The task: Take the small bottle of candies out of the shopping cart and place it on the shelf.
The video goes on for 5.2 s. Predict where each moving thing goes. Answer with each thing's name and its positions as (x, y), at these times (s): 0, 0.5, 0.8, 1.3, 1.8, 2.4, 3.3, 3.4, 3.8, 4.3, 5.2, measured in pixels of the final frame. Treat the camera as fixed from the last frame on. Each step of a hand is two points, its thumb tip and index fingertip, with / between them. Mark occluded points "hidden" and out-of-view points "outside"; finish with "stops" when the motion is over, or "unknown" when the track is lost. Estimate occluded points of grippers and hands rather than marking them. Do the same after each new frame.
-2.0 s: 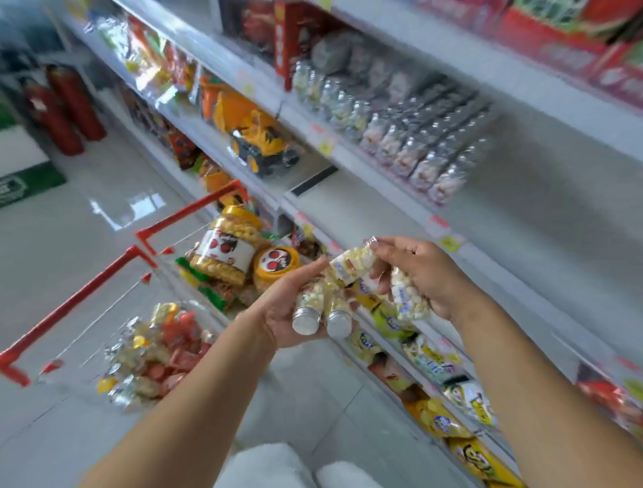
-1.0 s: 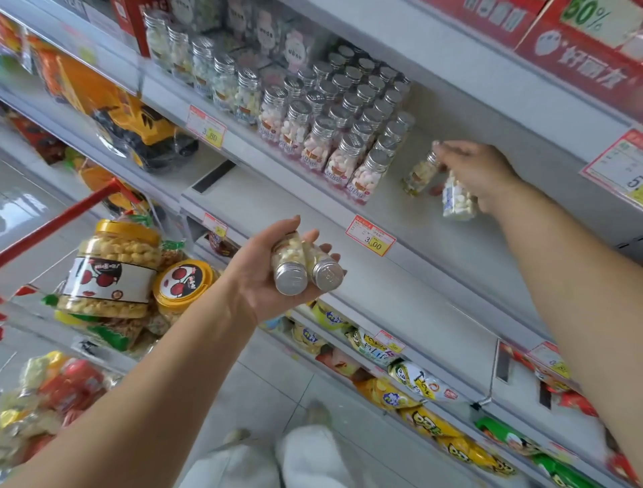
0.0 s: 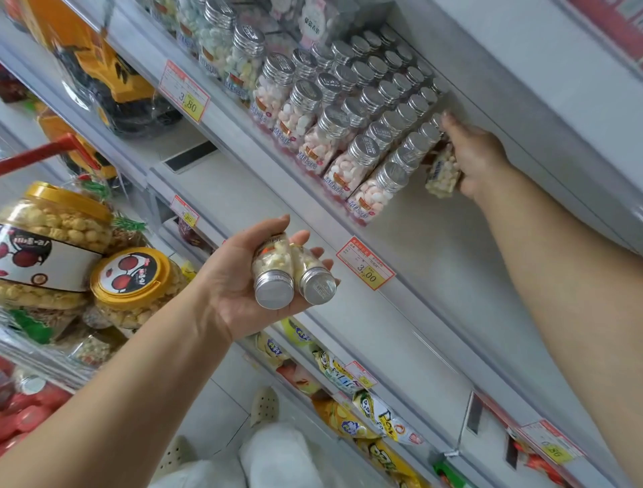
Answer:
small bottle of yellow candies: (443, 173) (445, 203) (449, 209) (445, 196) (443, 138) (445, 117) stops
small bottle of yellow candies: (311, 276) (319, 289) (328, 291) (324, 287) (325, 278) (332, 275) (393, 276) (402, 265) (442, 229) (449, 206) (453, 117)
small bottle of yellow candies: (273, 272) (278, 281) (287, 282) (283, 278) (284, 276) (293, 271) (329, 313) (331, 309) (340, 298) (313, 287) (282, 265)
left hand: (297, 224)/(316, 238) (304, 235)/(321, 247) (315, 237)/(330, 251) (311, 233)/(326, 247) (310, 229)/(327, 240) (315, 220)/(336, 233) (366, 271)/(375, 268) (371, 271)/(379, 272) (365, 257)/(370, 251) (336, 248)/(338, 246) (302, 225)/(304, 225)
right hand: (439, 110)/(432, 123) (466, 153)/(465, 162) (457, 178)/(479, 184) (469, 169)/(459, 181) (453, 112)/(443, 119) (463, 159)/(448, 156) (424, 246)/(413, 224) (433, 245)/(430, 213) (461, 210)/(477, 196) (473, 180)/(461, 194) (444, 100)/(437, 115)

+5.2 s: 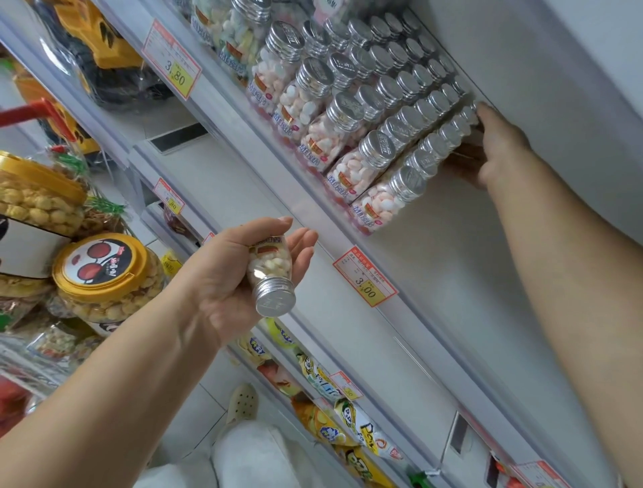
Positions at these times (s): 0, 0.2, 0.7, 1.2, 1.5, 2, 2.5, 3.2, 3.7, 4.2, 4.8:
small bottle of yellow candies: (473, 121) (475, 119) (506, 103) hidden hidden hidden hidden hidden hidden hidden hidden
small bottle of yellow candies: (270, 274) (273, 275) (341, 303) (434, 281) (470, 249) (422, 244) stops
small bottle of yellow candies: hidden hidden hidden hidden hidden hidden hidden hidden hidden (18, 420) outside
left hand: (297, 231)/(300, 229) (301, 231)/(305, 232) (315, 243)/(357, 273) (398, 295)/(407, 278) (387, 274)/(386, 253) (300, 247)/(311, 239) (132, 304)/(147, 301) outside outside outside outside
right hand: (466, 101)/(456, 117) (471, 107)/(461, 121) (322, 342)/(336, 282) (514, 299)/(485, 247) (501, 238)/(529, 212) (426, 229)/(444, 207) (455, 289)/(480, 257) outside outside (16, 428)/(16, 403) outside

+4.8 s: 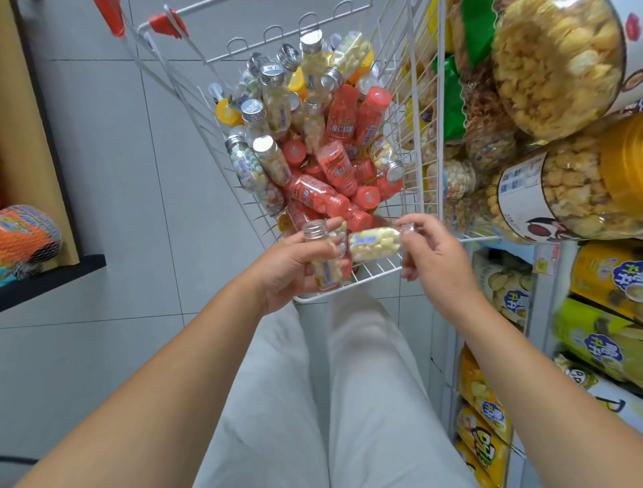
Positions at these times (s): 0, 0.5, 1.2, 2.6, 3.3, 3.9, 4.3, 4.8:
small bottle of yellow candies: (323, 256) (272, 253) (276, 248) hidden hidden hidden hidden hidden
small bottle of yellow candies: (378, 242) (303, 216) (309, 208) hidden hidden hidden hidden hidden
left hand: (345, 256)/(350, 225) (298, 231)/(303, 231) (301, 223)/(304, 222) unknown
right hand: (396, 231)/(386, 225) (374, 256)/(371, 242) (363, 243)/(349, 222) unknown

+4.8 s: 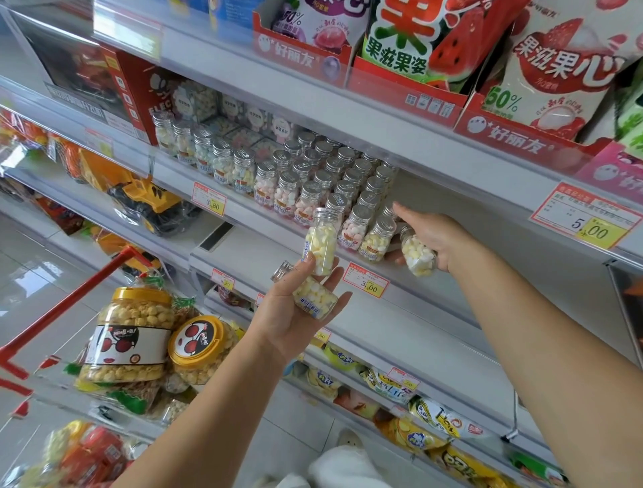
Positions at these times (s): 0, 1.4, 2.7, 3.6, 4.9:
small bottle of yellow candies: (307, 292) (319, 294) (355, 305) (353, 296) (340, 291)
small bottle of yellow candies: (321, 241) (334, 244) (388, 264) (422, 251) (402, 188)
small bottle of yellow candies: (417, 252) (421, 247) (396, 200) stops
left hand: (318, 263)/(328, 256) (331, 264)/(340, 259) (378, 276)/(391, 281) (377, 267)/(381, 267) (332, 254)/(369, 262)
right hand: (387, 205)/(384, 222) (424, 223)/(418, 223) (397, 242)/(388, 235) (420, 226)/(430, 232) (423, 172)/(417, 186)

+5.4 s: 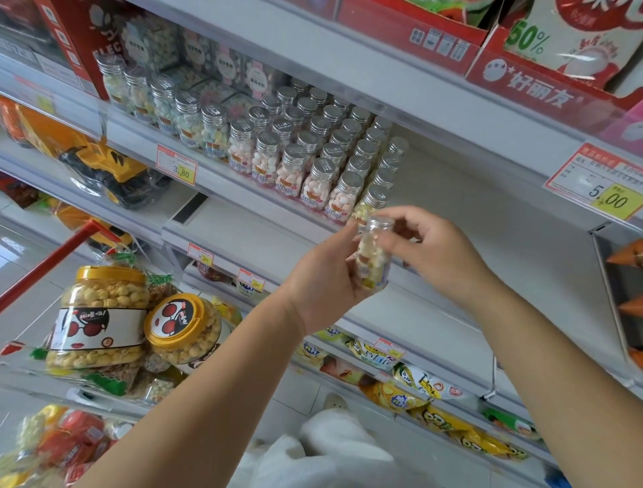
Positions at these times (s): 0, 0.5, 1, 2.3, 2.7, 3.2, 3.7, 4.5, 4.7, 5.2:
small bottle of yellow candies: (373, 254) (421, 212) (415, 177) hidden hidden hidden hidden hidden hidden hidden
small bottle of yellow candies: hidden hidden hidden hidden hidden outside outside (4, 463) (3, 476) outside
left hand: (358, 227)/(386, 242) (349, 236)/(367, 242) (329, 236)/(348, 238) (97, 466)/(107, 457) outside outside outside outside outside outside
right hand: (377, 233)/(373, 216) (428, 202)/(424, 180) (424, 156)/(421, 165) (201, 390)/(183, 389) outside outside outside (3, 447)/(24, 442) outside/(8, 450) outside/(6, 461)

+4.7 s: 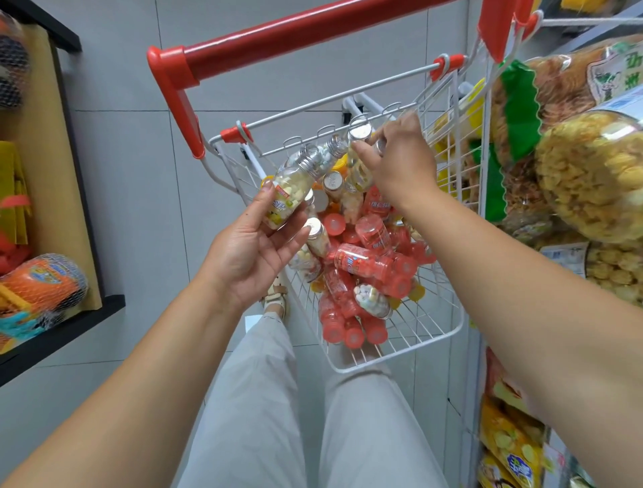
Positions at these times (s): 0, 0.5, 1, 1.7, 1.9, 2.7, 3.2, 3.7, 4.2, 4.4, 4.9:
small bottle of yellow candies: (289, 192) (292, 189) (528, 171) hidden hidden hidden hidden hidden hidden hidden hidden
small bottle of yellow candies: (366, 169) (388, 162) (542, 369) hidden hidden hidden hidden hidden hidden hidden hidden
small bottle of yellow candies: (360, 144) (371, 168) (570, 290) hidden hidden hidden hidden hidden hidden hidden hidden
left hand: (277, 189)/(289, 189) (279, 184)/(294, 185) (530, 171)/(547, 211) unknown
right hand: (354, 138)/(377, 143) (367, 146)/(380, 158) (622, 287)/(537, 255) unknown

